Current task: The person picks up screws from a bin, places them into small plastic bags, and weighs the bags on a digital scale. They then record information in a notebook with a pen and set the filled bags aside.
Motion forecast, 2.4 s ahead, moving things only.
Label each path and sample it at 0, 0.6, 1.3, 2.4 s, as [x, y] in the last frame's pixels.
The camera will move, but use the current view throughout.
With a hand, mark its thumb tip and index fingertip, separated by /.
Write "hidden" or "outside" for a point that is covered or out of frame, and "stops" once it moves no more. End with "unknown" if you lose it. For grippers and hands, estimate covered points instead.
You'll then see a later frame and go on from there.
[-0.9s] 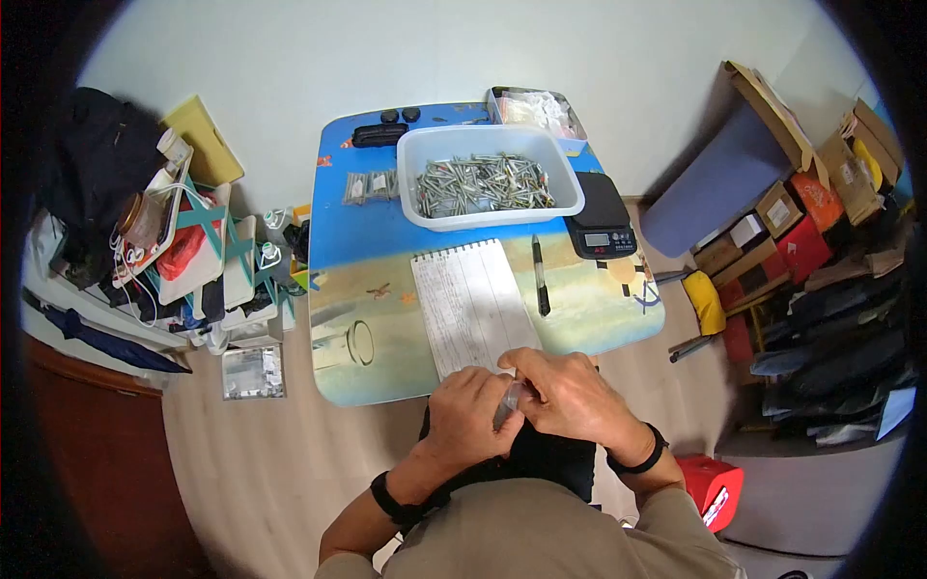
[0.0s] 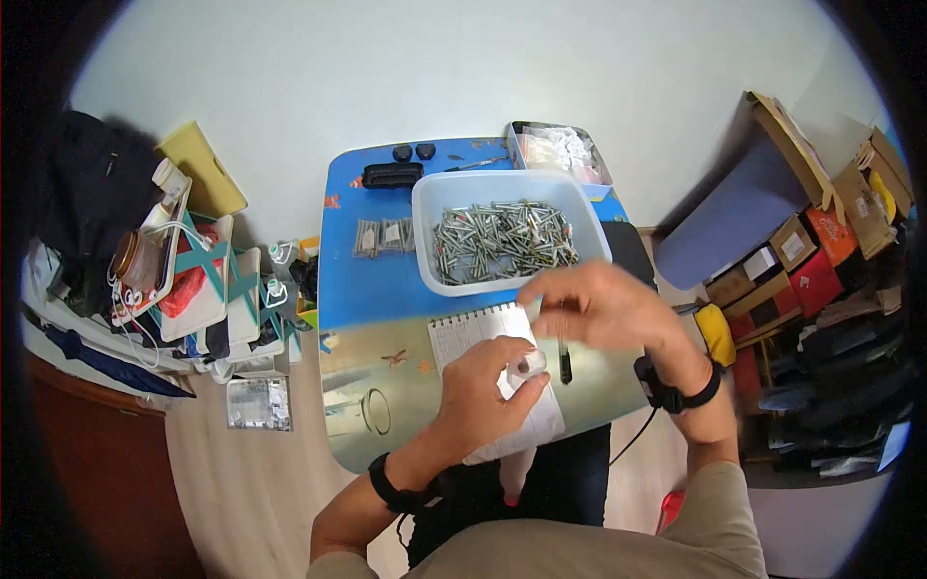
small clear plastic bag: [524, 368] [524, 326] [516, 316] [515, 321]
left hand: [538, 379]/[527, 356] [539, 333]/[533, 311] [530, 324]/[522, 305] [530, 327]/[519, 312]
right hand: [536, 327]/[527, 301] [597, 228]/[592, 222] [515, 230]/[494, 226] [526, 309]/[518, 300]

